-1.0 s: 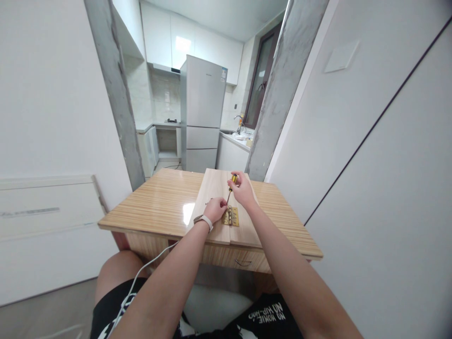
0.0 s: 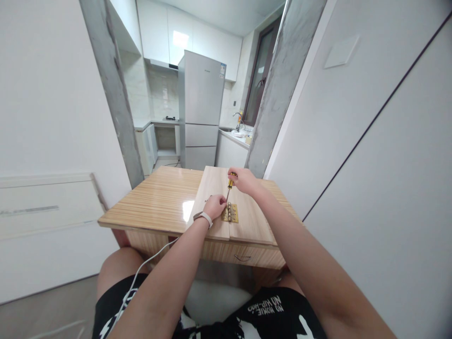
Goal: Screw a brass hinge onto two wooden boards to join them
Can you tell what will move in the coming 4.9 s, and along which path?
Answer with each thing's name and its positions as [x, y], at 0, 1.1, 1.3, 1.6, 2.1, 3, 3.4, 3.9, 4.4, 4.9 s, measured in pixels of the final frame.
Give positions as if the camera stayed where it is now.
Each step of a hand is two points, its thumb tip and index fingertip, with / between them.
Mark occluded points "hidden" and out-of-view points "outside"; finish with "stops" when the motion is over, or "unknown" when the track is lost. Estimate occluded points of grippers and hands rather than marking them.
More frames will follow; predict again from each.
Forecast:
left hand: [225, 204]/[226, 204] [226, 204]/[226, 204] [226, 204]/[226, 204] [226, 204]/[226, 204] [225, 205]/[226, 205] [224, 204]/[227, 204] [222, 204]/[227, 202] [233, 190]/[229, 178] [231, 187]/[234, 173] [234, 182]/[237, 175]
right hand: [230, 177]/[227, 177] [231, 177]/[226, 178] [231, 177]/[226, 176] [228, 176]/[228, 174] [228, 179]/[230, 179] [228, 179]/[228, 178] [226, 177]/[232, 177] [225, 176]/[229, 177] [242, 190]/[243, 193] [243, 202]/[241, 206]

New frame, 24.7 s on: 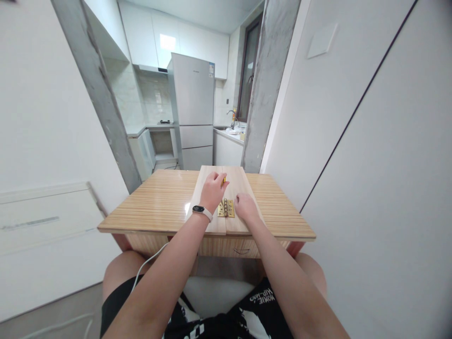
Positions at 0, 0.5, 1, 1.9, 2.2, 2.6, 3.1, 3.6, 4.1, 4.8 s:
left hand: [228, 183]/[229, 176] [226, 182]/[229, 176] [224, 183]/[227, 175] [224, 183]/[225, 178] [224, 183]/[226, 179] [226, 185]/[229, 180] [228, 186]/[230, 181] [221, 182]/[223, 178] [223, 182]/[223, 175] [226, 186]/[224, 184]
right hand: [237, 199]/[237, 201] [237, 199]/[237, 201] [237, 199]/[237, 201] [237, 199]/[237, 201] [237, 199]/[237, 201] [237, 199]/[237, 201] [237, 199]/[236, 201] [236, 199]/[236, 201] [236, 197]/[236, 199] [221, 180]/[222, 182]

